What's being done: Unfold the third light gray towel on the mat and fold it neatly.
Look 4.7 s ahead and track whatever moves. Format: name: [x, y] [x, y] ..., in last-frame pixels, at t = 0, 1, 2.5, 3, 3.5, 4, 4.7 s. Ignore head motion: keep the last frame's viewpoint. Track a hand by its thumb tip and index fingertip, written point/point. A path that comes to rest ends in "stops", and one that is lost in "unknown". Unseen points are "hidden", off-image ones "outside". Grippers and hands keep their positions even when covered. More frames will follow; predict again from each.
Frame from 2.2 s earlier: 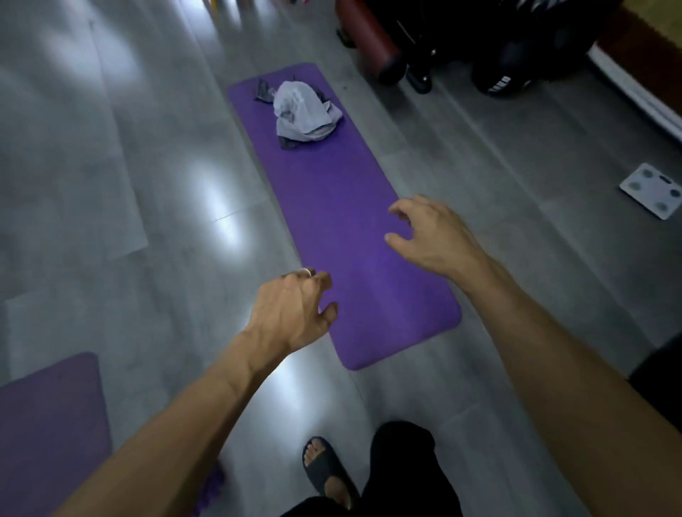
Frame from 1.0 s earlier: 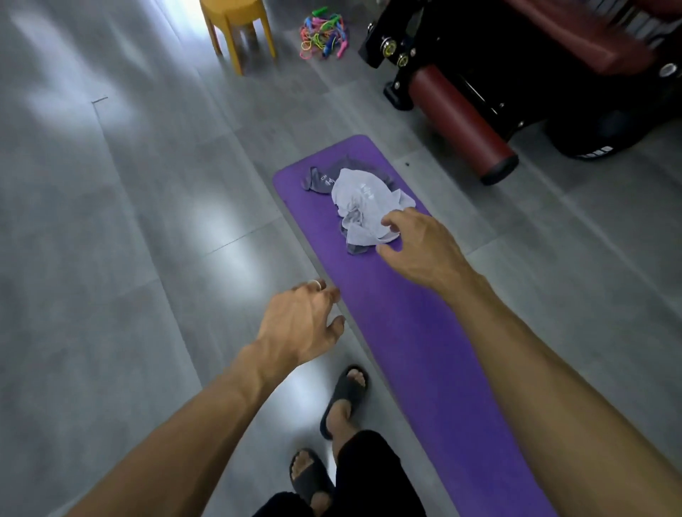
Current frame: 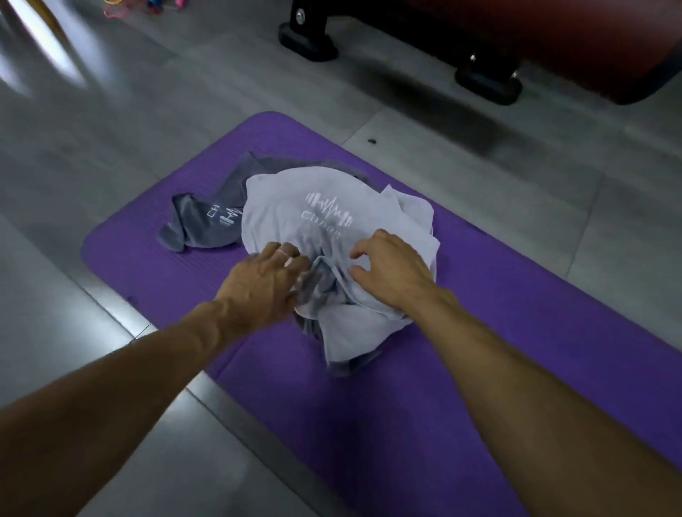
light gray towel: [336, 250] [436, 274] [650, 482] outside outside outside outside
left hand: [289, 299]/[300, 269] [423, 230]/[418, 230] [663, 516]/outside outside outside outside/[637, 490] outside/[611, 501]
right hand: [348, 264]/[350, 249] [532, 247]/[540, 243] outside outside outside outside outside

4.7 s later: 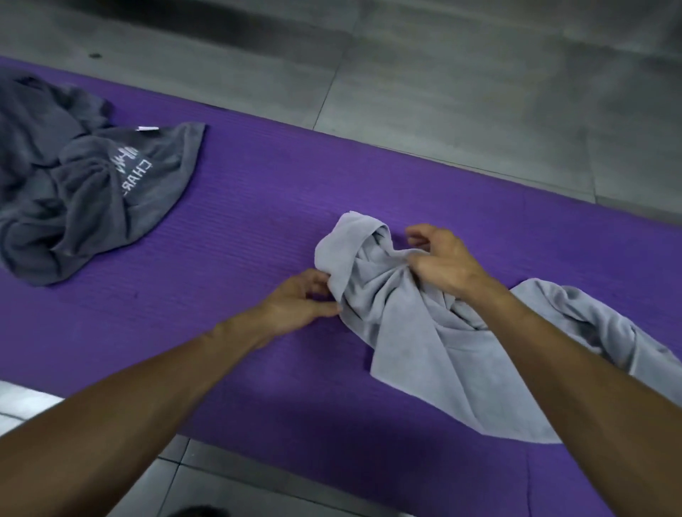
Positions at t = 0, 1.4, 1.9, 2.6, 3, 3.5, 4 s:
light gray towel: [458, 346] [378, 297] [338, 307] [319, 305] [298, 294] [309, 285] [356, 307]
left hand: [346, 307]/[339, 288] [249, 254]/[245, 276] [215, 335]/[189, 320] [167, 300]/[161, 298] [182, 303]/[172, 267] [231, 292]/[224, 266] [396, 243]/[402, 217]
right hand: [406, 254]/[404, 230] [330, 180]/[325, 181] [262, 244]/[247, 230] [246, 200]/[240, 201] [229, 162]/[231, 146] [258, 150]/[261, 136] [419, 258]/[428, 241]

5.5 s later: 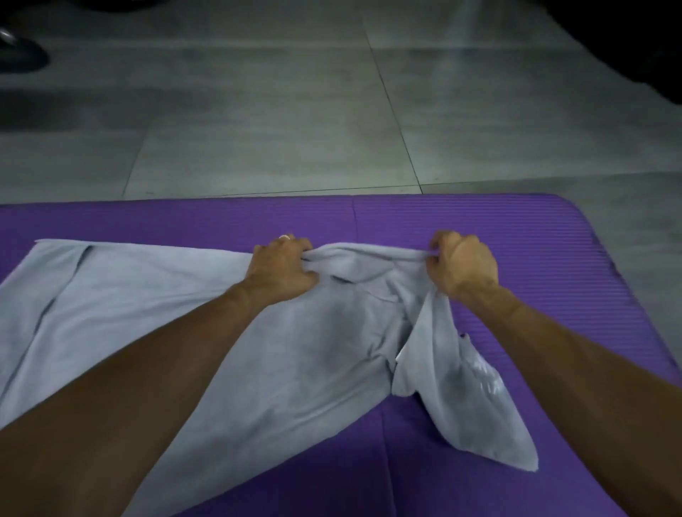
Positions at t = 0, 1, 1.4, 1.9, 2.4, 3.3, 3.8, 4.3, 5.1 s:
light gray towel: [272, 357] [303, 354] [316, 336] [263, 320] [259, 316] [290, 313] [324, 313] [297, 339] [323, 360]
left hand: [313, 271]/[312, 257] [398, 240]/[385, 231] [389, 227]/[382, 218] [444, 389]/[436, 366] [402, 368]/[413, 358] [463, 472]/[441, 461] [533, 459]/[525, 383] [499, 379]/[482, 328] [412, 228]/[413, 214]
right hand: [436, 255]/[434, 247] [476, 247]/[494, 235] [555, 222]/[539, 220] [462, 369]/[472, 369] [626, 369]/[607, 358] [608, 461]/[611, 458] [632, 425]/[659, 430] [536, 367]/[528, 328] [525, 228]/[521, 214]

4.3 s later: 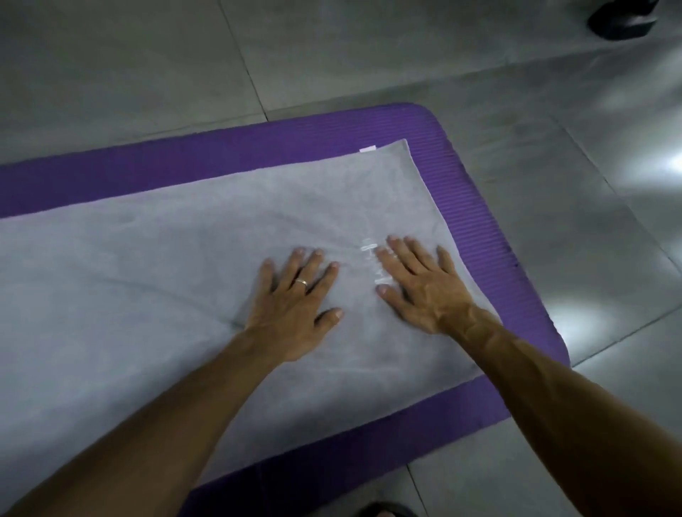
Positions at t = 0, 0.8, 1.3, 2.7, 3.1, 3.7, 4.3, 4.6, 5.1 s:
light gray towel: [202, 309] [241, 322] [252, 329] [222, 308] [222, 308] [261, 292] [133, 348] [66, 370] [3, 406]
left hand: [342, 305]/[332, 258] [253, 164]/[254, 149] [303, 192]/[286, 162] [241, 367]/[214, 325] [416, 244]/[405, 230] [439, 237]/[421, 241] [274, 322]/[268, 317] [142, 329]/[146, 351] outside
right hand: [382, 284]/[381, 248] [375, 144]/[371, 129] [380, 159]/[393, 137] [395, 265]/[401, 233] [452, 180]/[439, 157] [435, 185]/[415, 171] [271, 173]/[275, 170] [158, 166]/[171, 163] outside

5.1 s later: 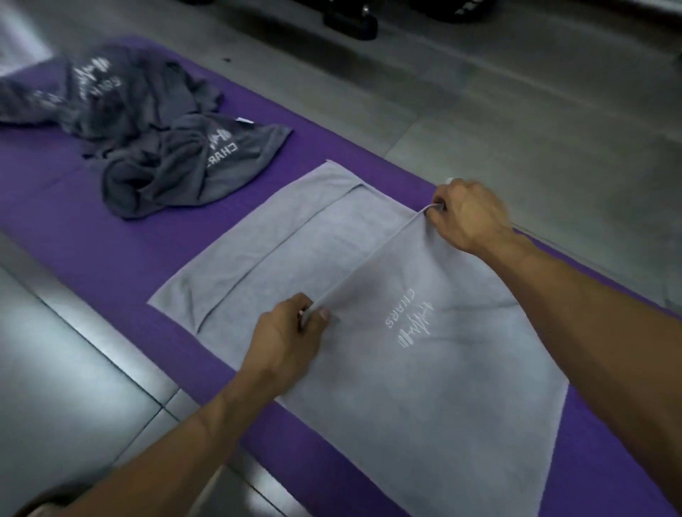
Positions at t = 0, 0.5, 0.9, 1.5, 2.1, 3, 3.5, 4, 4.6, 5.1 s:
light gray towel: [378, 336] [344, 304] [333, 299] [339, 299] [339, 299] [339, 299] [343, 299] [349, 312] [315, 291] [305, 281]
left hand: [324, 302]/[317, 322] [223, 237]/[212, 257] [205, 244]/[182, 246] [259, 275]/[243, 241] [371, 309]/[371, 282] [463, 426]/[457, 401] [428, 369]/[425, 384] [393, 342]/[391, 352] [245, 263]/[238, 272] [256, 262]/[258, 255]
right hand: [434, 203]/[438, 206] [325, 151]/[333, 154] [309, 172]/[313, 147] [318, 185]/[323, 162] [393, 254]/[392, 229] [512, 309]/[507, 276] [535, 316]/[509, 303] [519, 271]/[504, 263] [360, 172]/[345, 156] [302, 201]/[290, 178]

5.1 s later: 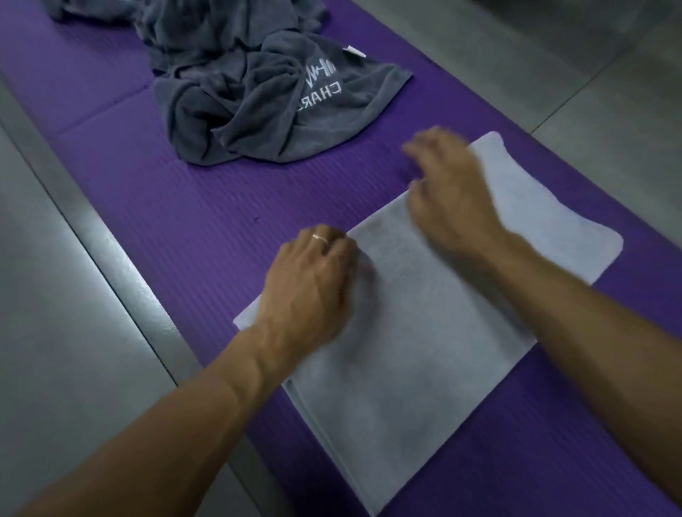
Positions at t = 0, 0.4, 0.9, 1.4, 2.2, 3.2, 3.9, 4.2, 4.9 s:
light gray towel: [416, 309] [426, 301] [426, 301] [471, 333] [567, 475] [510, 378] [505, 382] [502, 389] [525, 464]
left hand: [351, 262]/[350, 249] [395, 316]/[368, 243] [467, 390]/[438, 317] [427, 453]/[428, 398] [437, 400]/[411, 416] [473, 381]/[459, 313] [361, 401]/[423, 343] [308, 396]/[374, 331] [449, 394]/[477, 359]
right hand: [423, 185]/[411, 147] [491, 183]/[505, 154] [538, 269]/[544, 229] [645, 354]/[651, 332] [648, 467]/outside [487, 363]/[489, 320] [583, 368]/[605, 327] [363, 380]/[382, 320] [520, 401]/[485, 368]

